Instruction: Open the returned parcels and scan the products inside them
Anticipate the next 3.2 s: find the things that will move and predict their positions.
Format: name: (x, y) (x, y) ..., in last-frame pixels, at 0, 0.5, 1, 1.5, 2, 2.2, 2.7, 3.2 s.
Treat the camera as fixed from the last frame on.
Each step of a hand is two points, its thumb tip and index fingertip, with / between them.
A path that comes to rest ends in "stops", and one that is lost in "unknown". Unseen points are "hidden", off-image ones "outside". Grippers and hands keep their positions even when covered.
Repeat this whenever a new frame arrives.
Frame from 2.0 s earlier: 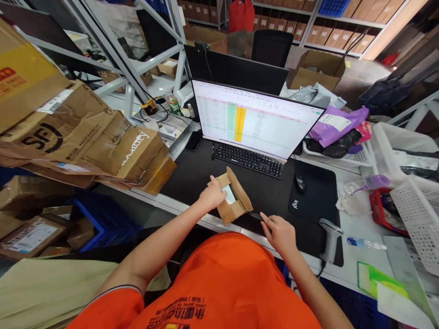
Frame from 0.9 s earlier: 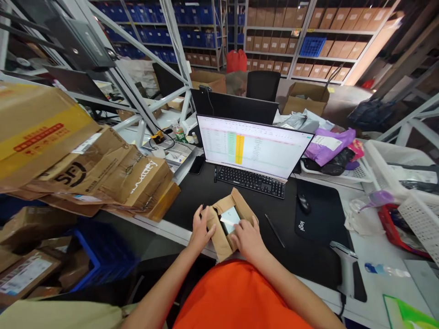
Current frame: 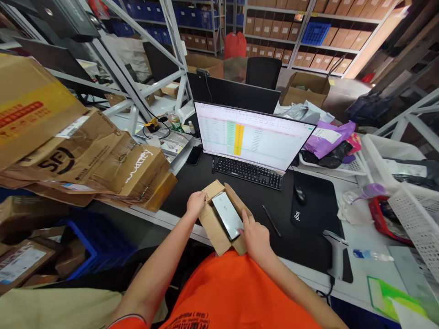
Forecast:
small brown cardboard box: (224, 218) (220, 217) (211, 206) (201, 192) stops
white product box: (227, 216) (223, 211) (266, 197) (252, 216) (238, 206) (237, 204) (239, 206) (251, 224)
gray handheld barcode scanner: (336, 251) (336, 251) (336, 251) (336, 251) (333, 245) (308, 237) (305, 235) (332, 241)
left hand: (208, 191)/(206, 200) (196, 202)/(198, 209) unknown
right hand: (242, 227)/(243, 211) (237, 224)/(238, 208) (284, 211)/(275, 206) (290, 234)/(288, 224) (320, 239)/(322, 241) (299, 235)/(296, 233) (295, 233)/(299, 234) (328, 238)/(331, 237)

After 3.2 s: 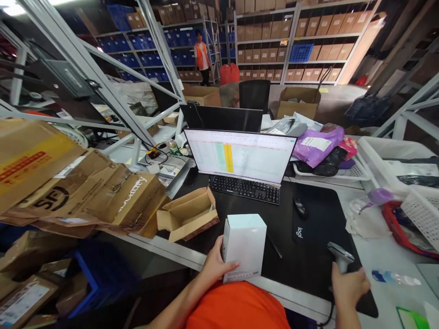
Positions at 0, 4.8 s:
gray handheld barcode scanner: (342, 261) (366, 297)
left hand: (239, 262)/(230, 237) (226, 221)/(220, 206)

